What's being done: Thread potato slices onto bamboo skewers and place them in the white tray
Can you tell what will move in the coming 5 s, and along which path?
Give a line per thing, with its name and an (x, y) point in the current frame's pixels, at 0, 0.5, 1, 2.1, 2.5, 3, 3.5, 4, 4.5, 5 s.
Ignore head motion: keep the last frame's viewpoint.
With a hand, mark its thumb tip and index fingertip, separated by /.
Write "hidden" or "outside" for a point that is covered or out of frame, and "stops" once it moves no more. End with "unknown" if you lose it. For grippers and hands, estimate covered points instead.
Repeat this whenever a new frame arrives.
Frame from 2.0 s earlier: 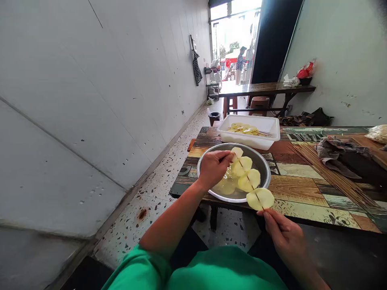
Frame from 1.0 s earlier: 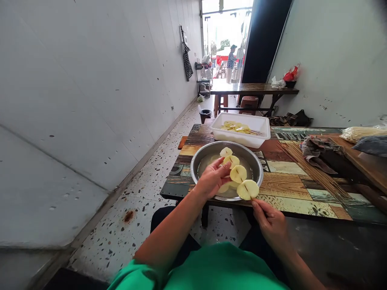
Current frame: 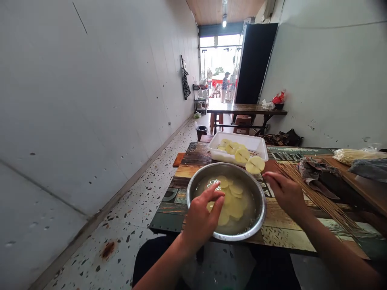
skewer of four potato slices: (244, 157) (235, 149) stops
bamboo skewer: hidden hidden hidden (250, 208) (245, 225) (240, 214) stops
left hand: (224, 198)/(222, 184) (227, 213)/(230, 207) (229, 213)/(229, 209) (225, 185)/(222, 186) (225, 181)/(222, 180) (226, 189)/(220, 187) (224, 189)/(219, 186) (227, 191)/(224, 190) (230, 190)/(226, 191) (228, 186)/(223, 190)
right hand: (265, 178)/(261, 175) (275, 159)/(279, 159) (299, 188)/(303, 188) (272, 256)/(263, 241) (263, 266)/(251, 251) (257, 244)/(247, 230) (256, 249)/(245, 233) (254, 245)/(243, 237) (255, 241)/(249, 235) (255, 243)/(246, 232)

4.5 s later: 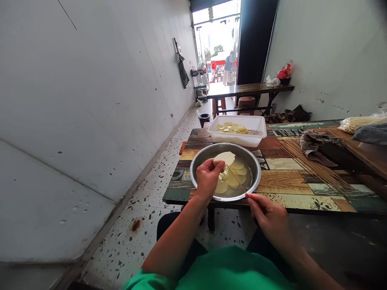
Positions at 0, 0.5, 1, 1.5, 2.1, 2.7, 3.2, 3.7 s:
bamboo skewer: (238, 180) (236, 182) (237, 180) (239, 180) (240, 181) (241, 172) (236, 159) (238, 162)
potato slice: (225, 160) (224, 162) (226, 162) (229, 162) (231, 165) (243, 172) (248, 175) (246, 172)
left hand: (225, 161)/(223, 163) (224, 158)/(220, 163) (227, 159)/(223, 163) (228, 160)/(227, 167) (230, 163)/(230, 168) (240, 168)/(239, 176) (241, 171)/(239, 182) (246, 169)/(244, 176)
right hand: (248, 200)/(244, 197) (249, 202)/(242, 195) (251, 200)/(246, 194) (250, 197)/(244, 196) (252, 197)/(248, 204) (249, 189)/(244, 193) (251, 189)/(246, 191) (256, 185)/(254, 191)

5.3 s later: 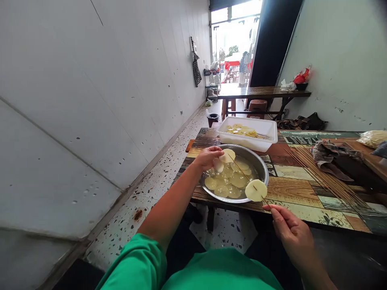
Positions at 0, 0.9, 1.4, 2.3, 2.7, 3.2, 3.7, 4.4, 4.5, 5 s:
potato slice: (256, 191) (253, 193) (249, 190) (251, 195) (257, 196) (260, 197) (259, 201) (259, 197) (262, 195) (256, 197)
potato slice: (227, 156) (228, 150) (228, 150) (229, 153) (232, 151) (232, 153) (232, 151) stops
right hand: (269, 209)/(264, 208) (267, 214)/(261, 214) (260, 209)/(254, 215) (258, 213)/(255, 208) (264, 208)/(258, 214) (269, 207)/(260, 215) (267, 218)/(259, 214) (265, 212)/(261, 208) (267, 213)/(267, 208) (263, 213)/(259, 211)

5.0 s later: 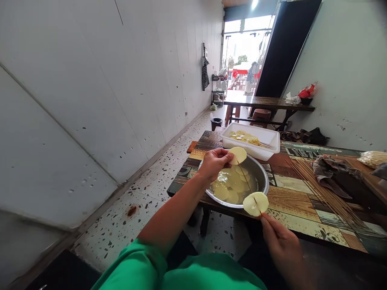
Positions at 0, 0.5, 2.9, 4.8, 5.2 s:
bamboo skewer: (247, 182) (245, 182) hidden (260, 179) (249, 184)
potato slice: (256, 204) (251, 205) hidden (271, 205) (260, 205)
potato slice: (238, 155) (238, 155) hidden (263, 187) (252, 189)
potato slice: hidden hidden hidden (242, 171) (237, 159)
left hand: (237, 154)/(230, 155) (239, 155)/(231, 157) (226, 155)/(222, 155) (242, 171)/(241, 171) (236, 158)/(234, 159)
right hand: (262, 221)/(257, 218) (256, 221)/(249, 220) unknown

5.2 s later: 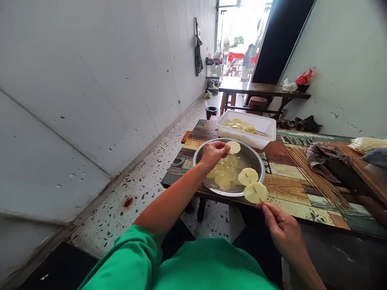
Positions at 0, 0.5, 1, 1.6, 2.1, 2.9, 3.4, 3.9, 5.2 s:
potato slice: (233, 147) (234, 147) (236, 148) (233, 146) (236, 148) (238, 145) (236, 144) (241, 145) (242, 151)
left hand: (232, 147)/(230, 147) (231, 150)/(229, 150) (234, 151)/(232, 151) (232, 146)/(230, 150) (234, 147)/(231, 150) (234, 144)/(232, 146) (232, 144)/(233, 146) (235, 146)/(237, 153) (238, 148)/(235, 149)
right hand: (263, 207)/(256, 206) (263, 207)/(256, 207) (260, 205)/(252, 204) (259, 204)/(252, 203) (261, 206)/(254, 208) (262, 205)/(258, 201) (261, 201)/(258, 197) (262, 203)/(257, 198) (260, 209)/(252, 202)

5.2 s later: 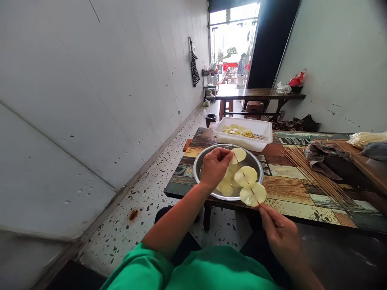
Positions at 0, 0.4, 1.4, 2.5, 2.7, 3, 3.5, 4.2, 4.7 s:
bamboo skewer: (246, 177) (243, 174) (238, 177) (245, 163) (246, 162) (244, 164) (275, 162) (269, 164) (270, 166)
potato slice: (253, 194) (250, 192) (246, 192) (252, 177) (255, 177) (251, 176) (278, 174) (273, 178) (275, 181)
potato slice: (246, 176) (243, 175) (237, 176) (245, 161) (246, 161) (244, 162) (274, 158) (268, 162) (269, 163)
potato slice: (238, 155) (237, 157) (230, 163) (240, 149) (241, 148) (238, 150) (271, 145) (264, 149) (265, 151)
left hand: (233, 153)/(231, 154) (236, 156)/(231, 158) (236, 159)/(229, 170) (253, 175)/(247, 184) (253, 176)/(246, 187) (252, 176)/(247, 183) (233, 167)/(234, 166) (240, 189)/(240, 181) (218, 182)/(224, 180)
right hand: (260, 210)/(252, 204) (257, 204)/(248, 205) (255, 207)/(250, 197) (256, 194)/(250, 197) (257, 192)/(252, 195) (256, 191)/(252, 196) (277, 190)/(274, 193) (277, 196)/(273, 199) (280, 198)/(275, 200)

